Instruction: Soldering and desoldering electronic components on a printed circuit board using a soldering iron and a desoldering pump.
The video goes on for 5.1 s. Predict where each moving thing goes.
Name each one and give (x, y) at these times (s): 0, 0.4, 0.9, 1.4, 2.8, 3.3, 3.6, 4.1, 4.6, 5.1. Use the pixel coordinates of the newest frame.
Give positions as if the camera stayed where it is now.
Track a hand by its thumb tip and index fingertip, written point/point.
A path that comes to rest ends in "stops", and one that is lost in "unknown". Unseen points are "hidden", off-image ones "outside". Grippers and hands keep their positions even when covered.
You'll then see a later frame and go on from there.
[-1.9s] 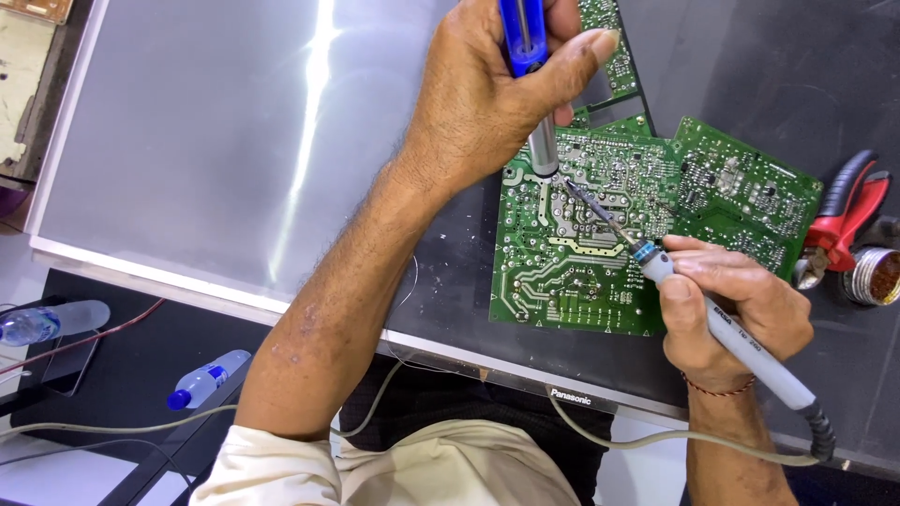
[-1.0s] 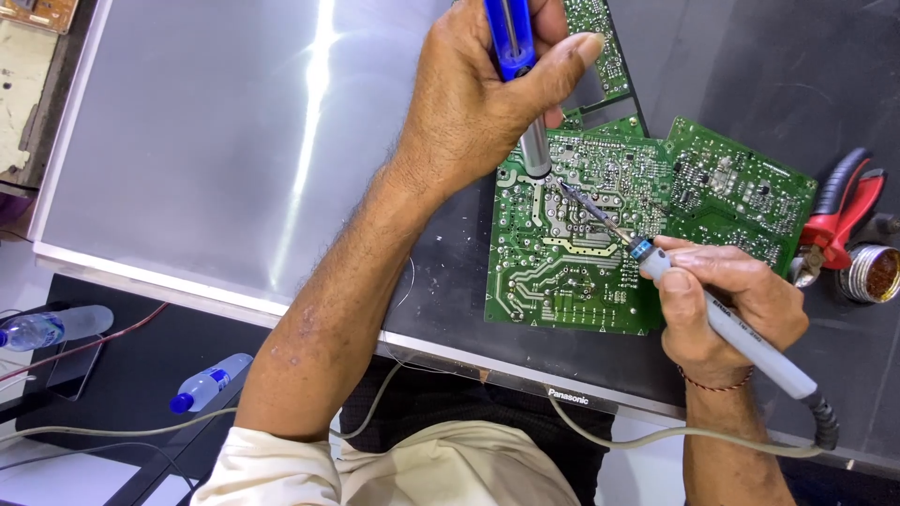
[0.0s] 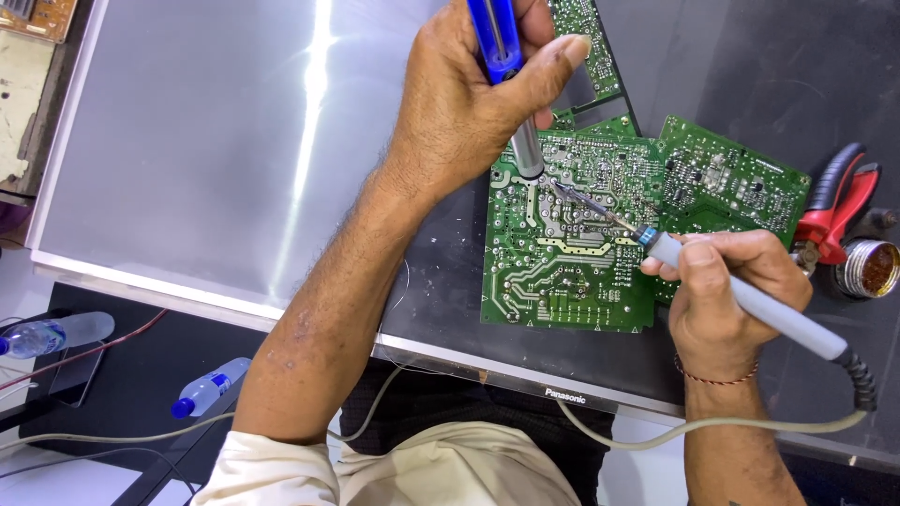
grey soldering iron: (683, 260) (690, 252) (684, 259) (683, 262) (678, 267) (676, 264) (670, 267) (671, 268) (655, 283) (641, 297)
left hand: (580, 46)/(549, 52) (581, 47)/(550, 53) (579, 47)/(548, 52) (573, 47)/(547, 58) (562, 44)/(554, 67) (561, 42)/(554, 66) (564, 41)/(556, 65) (569, 37)/(546, 60) stops
right hand: (697, 243)/(696, 253) (706, 232)/(704, 245) (700, 243)/(709, 256) (702, 248)/(710, 258) (694, 252)/(701, 259) (691, 249)/(701, 256) (683, 253)/(695, 256) (685, 252)/(696, 257) (660, 278)/(677, 274) (643, 302)/(662, 292)

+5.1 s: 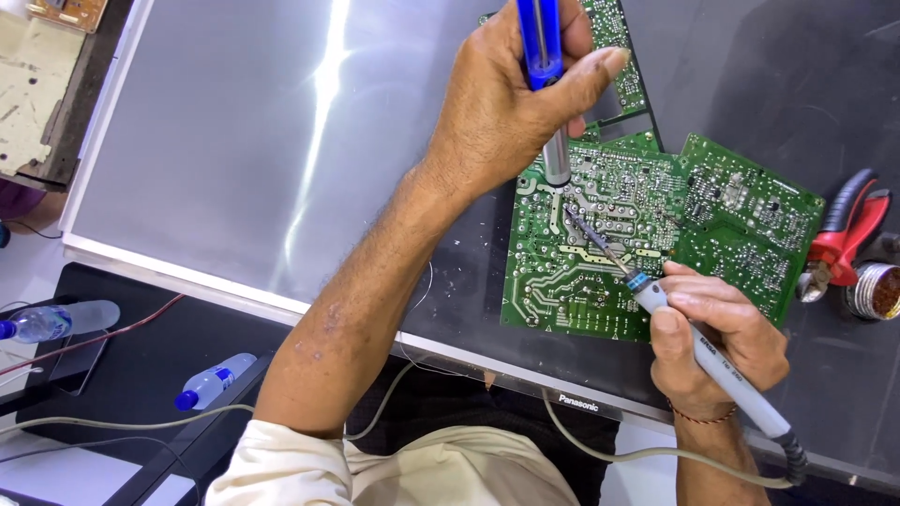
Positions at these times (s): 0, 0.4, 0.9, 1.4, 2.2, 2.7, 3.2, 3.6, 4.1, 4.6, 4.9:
grey soldering iron: (661, 308) (661, 307) (675, 309) outside outside outside (765, 288) (758, 236) (717, 241) (712, 244) (710, 245)
right hand: (663, 313)/(681, 304) (663, 315)/(679, 304) (687, 309)/(697, 305) outside outside outside (798, 282)/(775, 263) (779, 220)/(767, 216) (734, 222)/(724, 218) (726, 228)/(718, 224) (725, 228)/(716, 224)

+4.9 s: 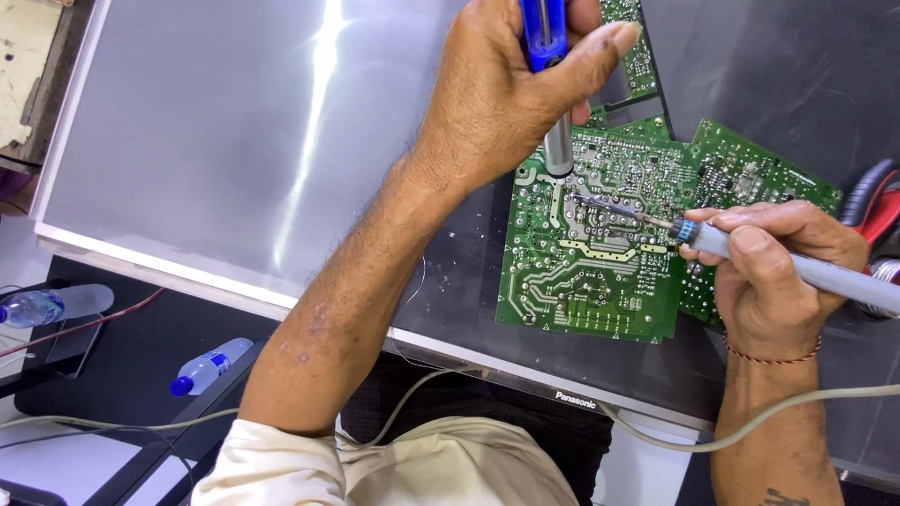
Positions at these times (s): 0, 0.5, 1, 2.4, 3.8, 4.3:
blue and silver desoldering pump: (550, 66) (549, 65) (550, 66) (379, 7) (354, 137) (336, 159)
grey soldering iron: (720, 243) (717, 243) (717, 243) (739, 244) (768, 239) (753, 217)
left hand: (624, 37)/(595, 46) (625, 33)/(601, 52) (624, 36)/(603, 52) outside (377, 162)/(350, 110) (416, 396)/(420, 365)
right hand: (737, 225)/(727, 220) (735, 226)/(726, 220) (733, 226)/(726, 219) (755, 226)/(738, 219) (792, 225)/(775, 213) (783, 215)/(761, 197)

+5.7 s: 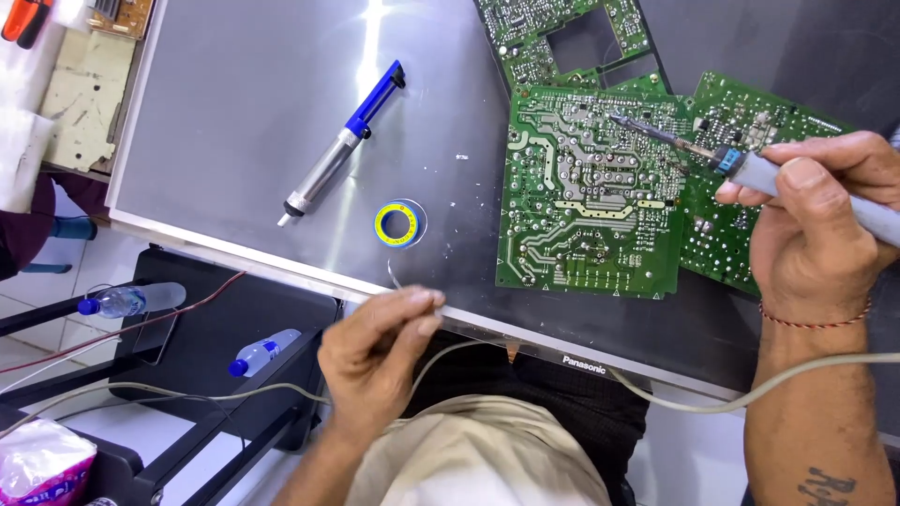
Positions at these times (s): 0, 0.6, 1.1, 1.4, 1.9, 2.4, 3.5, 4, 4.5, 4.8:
grey soldering iron: (761, 174) (749, 182) (751, 190) (750, 191) (813, 169) (684, 136) (761, 196) (732, 198) (727, 198) (720, 208)
thin solder wire: (398, 284) (520, 120) (553, 114) (543, 103) (554, 85) hidden (552, 132) (552, 139) stops
left hand: (433, 317)/(431, 299) (514, 133)/(507, 101) (543, 114)/(515, 110) (504, 96)/(507, 106) (544, 80)/(523, 96) (571, 115)/(552, 132) (545, 135)/(528, 135) (546, 140)/(525, 138) (545, 141)/(521, 142) (545, 142)/(528, 139)
right hand: (795, 164)/(777, 161) (778, 172)/(764, 164) (783, 181)/(767, 168) (784, 184)/(766, 171) (870, 196)/(840, 142) (603, 177)/(651, 148) (799, 186)/(792, 180) (767, 186)/(767, 184) (758, 189)/(760, 188) (751, 201)/(756, 196)

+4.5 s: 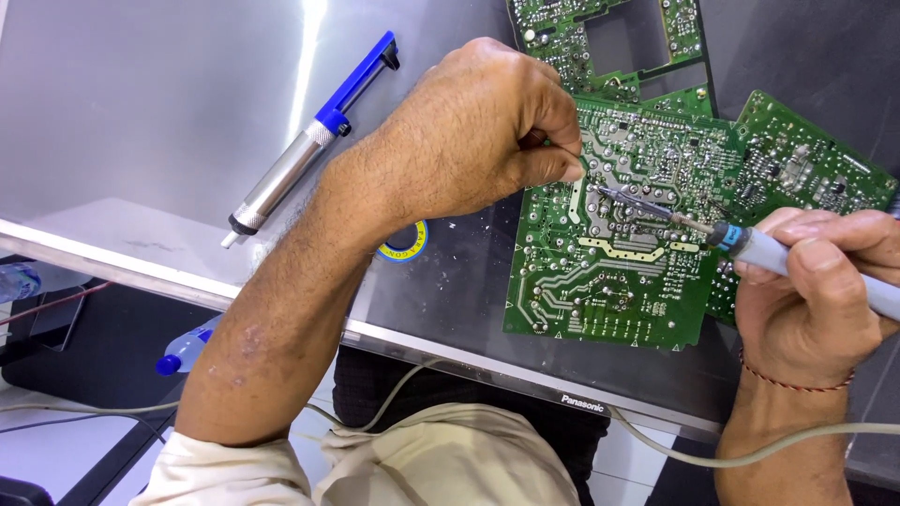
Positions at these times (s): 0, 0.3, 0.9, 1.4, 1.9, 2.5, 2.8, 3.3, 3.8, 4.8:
grey soldering iron: (765, 252) (758, 262) (755, 275) (753, 277) (753, 277) (752, 278) (752, 278) (756, 280) (751, 280) (748, 280)
right hand: (805, 249)/(805, 246) (798, 263)/(799, 255) (796, 285)/(803, 272) (790, 290)/(802, 278) (793, 286)/(804, 277) (791, 284)/(803, 276) (790, 284)/(803, 278) (792, 286)/(804, 278) (785, 281)/(799, 279) (784, 281)/(796, 277)

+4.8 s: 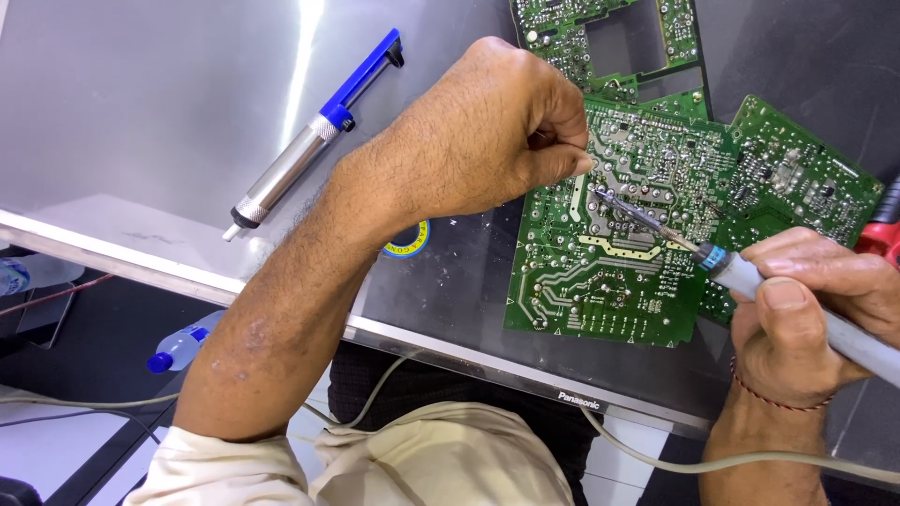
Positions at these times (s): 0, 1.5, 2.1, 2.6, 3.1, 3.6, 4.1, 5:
grey soldering iron: (742, 278) (751, 275) (749, 275) (751, 274) (752, 273) (748, 271) (755, 264) (775, 267)
thin solder wire: (593, 169) (593, 169) (593, 169) (594, 169) (595, 169) (595, 168) (595, 170) (606, 182)
right hand: (777, 280)/(788, 276) (785, 276)/(798, 271) (784, 275)/(799, 271) (787, 274)/(798, 270) (792, 273)/(801, 271) (787, 271)/(798, 270) (793, 262)/(796, 258) (818, 268)/(818, 265)

